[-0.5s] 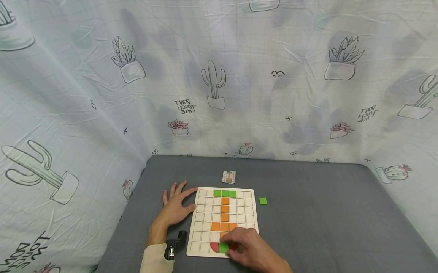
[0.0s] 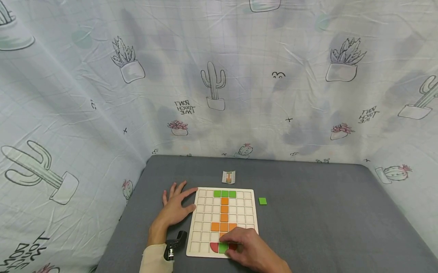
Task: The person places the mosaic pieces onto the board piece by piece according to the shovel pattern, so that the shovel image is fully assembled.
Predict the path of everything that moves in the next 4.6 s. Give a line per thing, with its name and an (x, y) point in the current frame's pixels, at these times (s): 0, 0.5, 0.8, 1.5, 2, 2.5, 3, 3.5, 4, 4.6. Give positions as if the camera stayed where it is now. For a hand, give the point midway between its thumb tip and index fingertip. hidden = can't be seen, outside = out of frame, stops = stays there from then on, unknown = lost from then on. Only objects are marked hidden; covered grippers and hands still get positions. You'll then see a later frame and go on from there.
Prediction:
green square tile: (263, 201) (263, 201) (263, 201) (263, 201) (263, 201) (263, 201) (262, 201) (263, 201) (263, 207) (251, 220)
right hand: (220, 250) (223, 248) (230, 239) (259, 212) (267, 202) (265, 200) (263, 202) (263, 201) (264, 207) (251, 221)

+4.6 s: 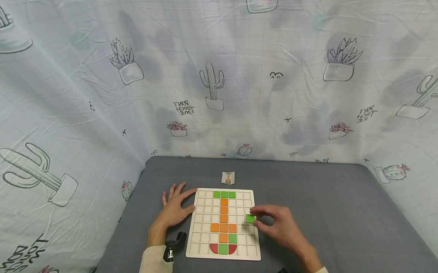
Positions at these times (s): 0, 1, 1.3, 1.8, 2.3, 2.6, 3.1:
green square tile: (250, 219) (220, 233) (217, 236) (215, 237) stops
right hand: (251, 220) (218, 235) (214, 237) (212, 240) stops

